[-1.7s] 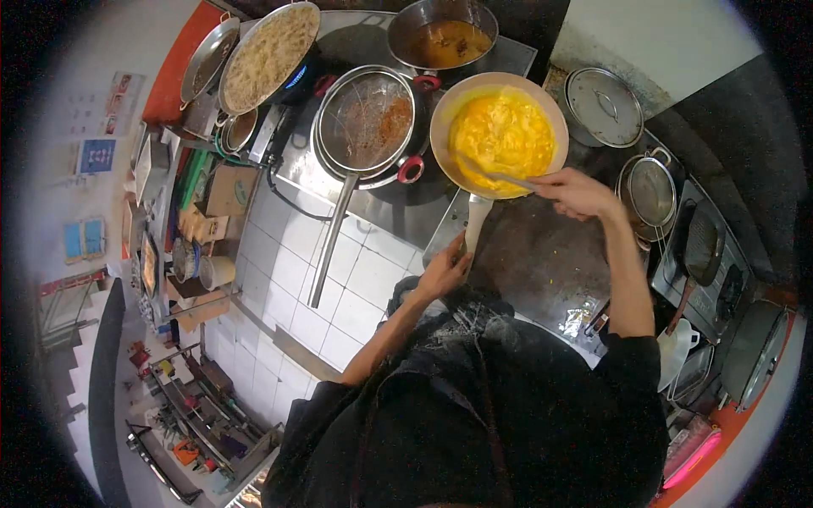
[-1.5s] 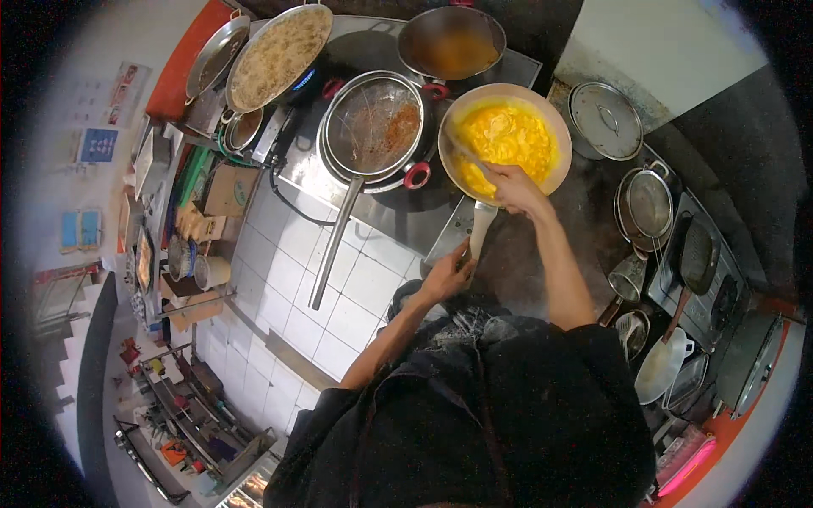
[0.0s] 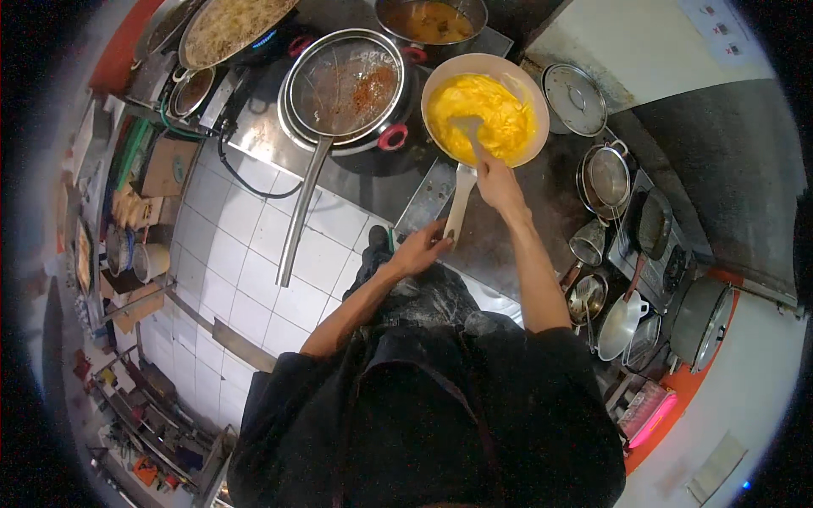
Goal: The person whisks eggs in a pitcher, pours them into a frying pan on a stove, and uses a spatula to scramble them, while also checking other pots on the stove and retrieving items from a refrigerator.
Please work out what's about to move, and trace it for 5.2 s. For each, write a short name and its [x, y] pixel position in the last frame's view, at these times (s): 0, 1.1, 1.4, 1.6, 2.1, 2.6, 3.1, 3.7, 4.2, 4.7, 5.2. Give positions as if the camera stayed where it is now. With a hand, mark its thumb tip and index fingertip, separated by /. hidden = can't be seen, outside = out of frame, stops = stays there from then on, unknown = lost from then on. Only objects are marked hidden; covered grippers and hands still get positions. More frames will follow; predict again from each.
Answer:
grey slotted spatula: [474, 137] [511, 151] hidden hidden hidden hidden hidden hidden hidden hidden hidden
glass refrigerator door: hidden outside outside outside outside outside outside outside [178, 500] stops
left hand: [451, 240]/[447, 222] [357, 366]/[353, 362] [387, 409]/[390, 407] [380, 419]/[379, 418] [276, 473]/[277, 479] outside outside outside outside outside outside
right hand: [484, 167]/[482, 156] [518, 166]/[519, 153] [474, 220]/[487, 199] [366, 320]/[369, 301] [262, 351]/[261, 338] [209, 416]/[200, 409] [221, 464]/[210, 461] outside outside outside/[199, 507] outside/[201, 506]

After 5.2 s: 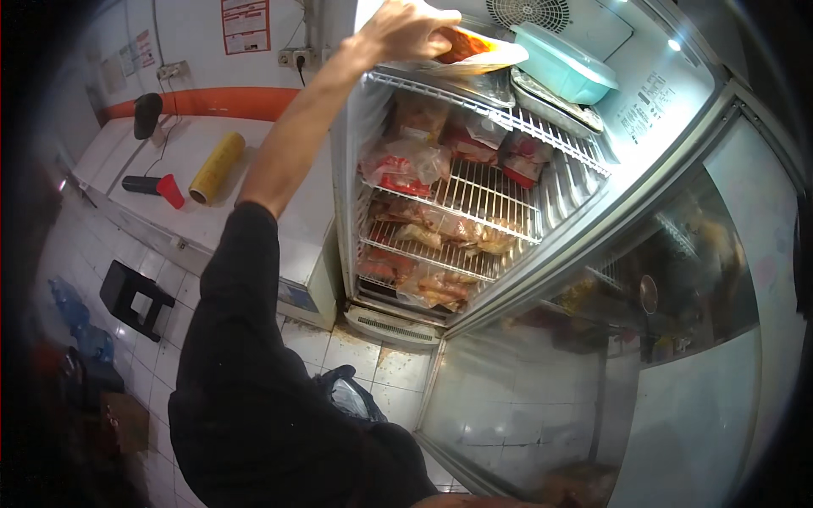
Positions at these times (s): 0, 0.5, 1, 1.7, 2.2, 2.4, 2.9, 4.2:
glass refrigerator door: [622, 337] [622, 337] [622, 337] [622, 337] [563, 356] [495, 327] [281, 368] hidden
plastic pouch of brown sauce: [467, 50] [248, 231] [171, 310] [235, 246] [247, 258] [228, 286] [174, 454] hidden
small metal food container: [463, 31] [463, 31] [458, 42] [414, 39] hidden hidden hidden hidden
left hand: [441, 32]/[448, 20] [223, 262]/[216, 234] [169, 340]/[165, 329] [212, 274]/[214, 252] [221, 279]/[226, 270] [214, 319]/[218, 308] [179, 469]/[182, 462] unknown
right hand: [526, 403]/[542, 396] [518, 145]/[556, 117] [450, 41]/[470, 18] [422, 39]/[475, 14] [305, 368]/[331, 341] [306, 345]/[322, 314] [172, 348]/[172, 318] unknown

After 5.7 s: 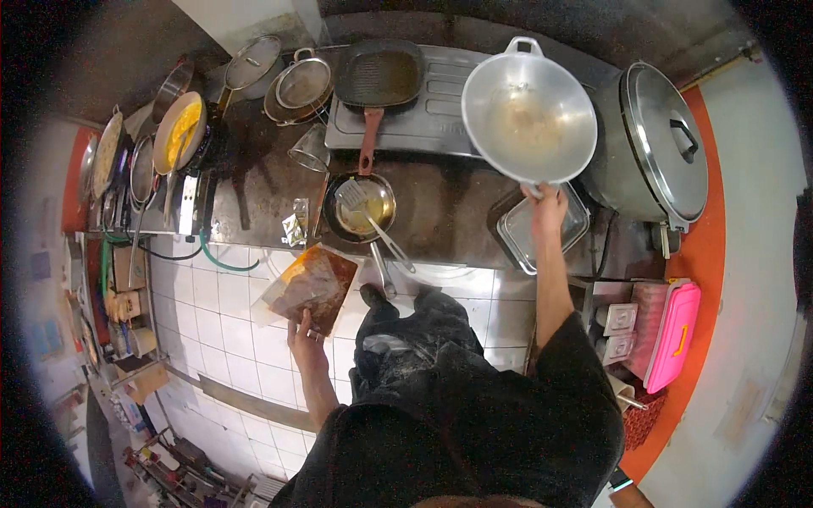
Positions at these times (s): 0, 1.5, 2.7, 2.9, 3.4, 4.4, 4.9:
grey slotted spatula: [178, 149] [178, 149] [178, 149] [178, 149] [178, 149] [195, 112] [163, 140]
plastic pouch of brown sauce: [309, 288] [340, 290] [565, 107] [534, 114] [524, 116] stops
silver two-handled wok: [528, 117] [532, 85] stops
left hand: [305, 312]/[302, 306] [336, 317]/[329, 310] [393, 298]/[407, 289] [356, 335]/[359, 330] [325, 400]/[321, 400] [177, 275]/[182, 271] [183, 212]/[197, 206]
right hand: [543, 182]/[544, 174] [510, 172]/[506, 174] [583, 126]/[576, 119] [555, 134]/[547, 126] [245, 246]/[250, 227] [189, 116]/[200, 108] [160, 139]/[166, 134]

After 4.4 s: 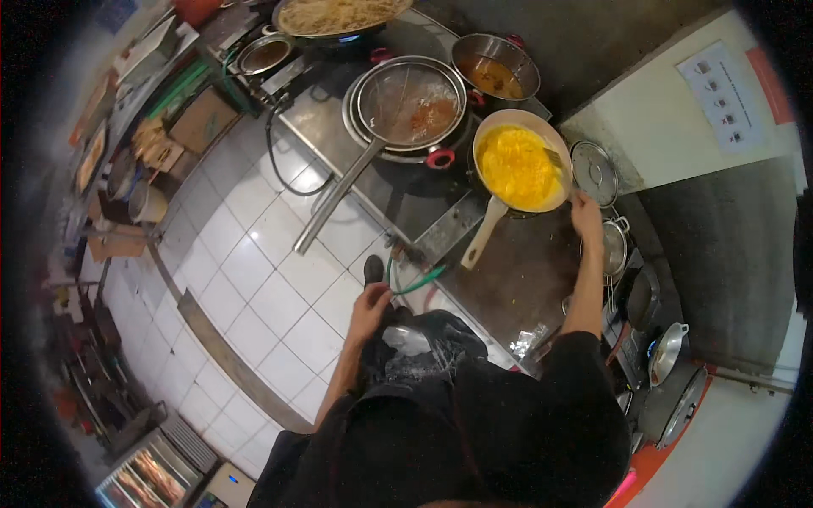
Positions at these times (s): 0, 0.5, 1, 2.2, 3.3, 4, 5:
grey slotted spatula: [563, 174] [516, 139] [561, 152] [542, 144] [549, 175] [540, 170] [525, 182]
left hand: [390, 295]/[389, 288] [482, 259]/[482, 255] [468, 251]/[468, 251] [466, 243]/[457, 241] [457, 232]/[451, 225] [406, 265]/[407, 268] [398, 244]/[398, 246]
right hand: [573, 187]/[575, 185] [540, 164]/[538, 158] [556, 163]/[562, 167] [562, 173]/[558, 164] [552, 203]/[549, 197] [546, 205]/[546, 197] [531, 215]/[530, 210]

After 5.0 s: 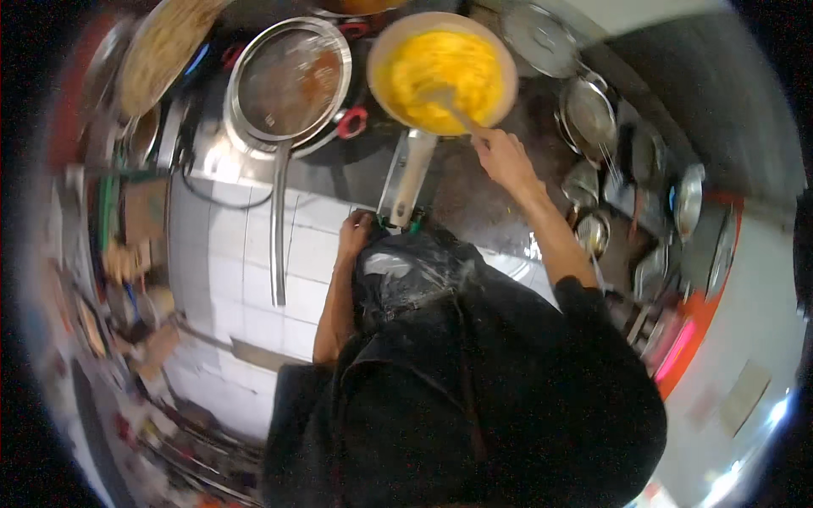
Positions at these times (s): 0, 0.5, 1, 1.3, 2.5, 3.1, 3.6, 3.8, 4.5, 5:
grey slotted spatula: [455, 109] [475, 87] [470, 95] [495, 97] [513, 61] [446, 96] [518, 93] [489, 116] [468, 119] [484, 73]
left hand: [366, 215]/[368, 214] [379, 188]/[377, 182] [400, 183]/[393, 177] [411, 193]/[404, 180] stops
right hand: [483, 134]/[479, 126] [476, 132]/[472, 121] [490, 129]/[483, 123] [513, 121]/[508, 111] [521, 52]/[526, 49] [482, 98]/[475, 110] [544, 87]/[540, 81] [525, 108]/[518, 105] [500, 115]/[488, 115] [500, 93]/[495, 94]

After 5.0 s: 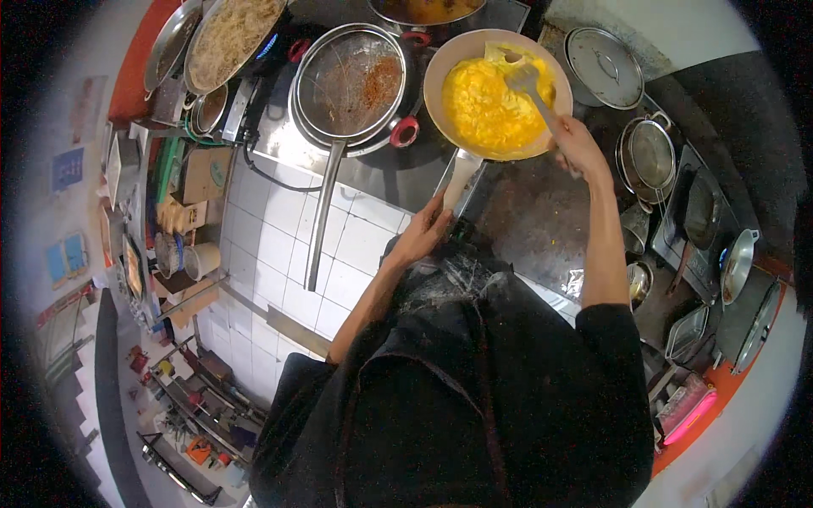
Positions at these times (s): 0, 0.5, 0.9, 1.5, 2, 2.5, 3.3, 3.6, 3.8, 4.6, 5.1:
grey slotted spatula: [536, 98] [506, 114] [535, 121] [507, 123] [523, 103] [504, 123] [532, 104] [544, 114] [514, 132] [520, 107] [521, 128]
left hand: [452, 213]/[447, 190] [451, 213]/[446, 190] [452, 211]/[446, 185] [439, 213]/[439, 204] [424, 210]/[426, 204] [406, 216]/[408, 208] [397, 217]/[400, 210] [438, 227]/[437, 225] [447, 234]/[445, 235] [447, 229]/[449, 231] [409, 220]/[415, 222]
right hand: [550, 121]/[547, 120] [533, 138]/[532, 131] [543, 142]/[533, 125] [537, 145]/[535, 129] [527, 126]/[526, 115] [531, 137]/[530, 129] [542, 129]/[545, 120] [546, 140]/[549, 124] [540, 148]/[538, 130] [528, 141]/[533, 127] [539, 146]/[539, 133]

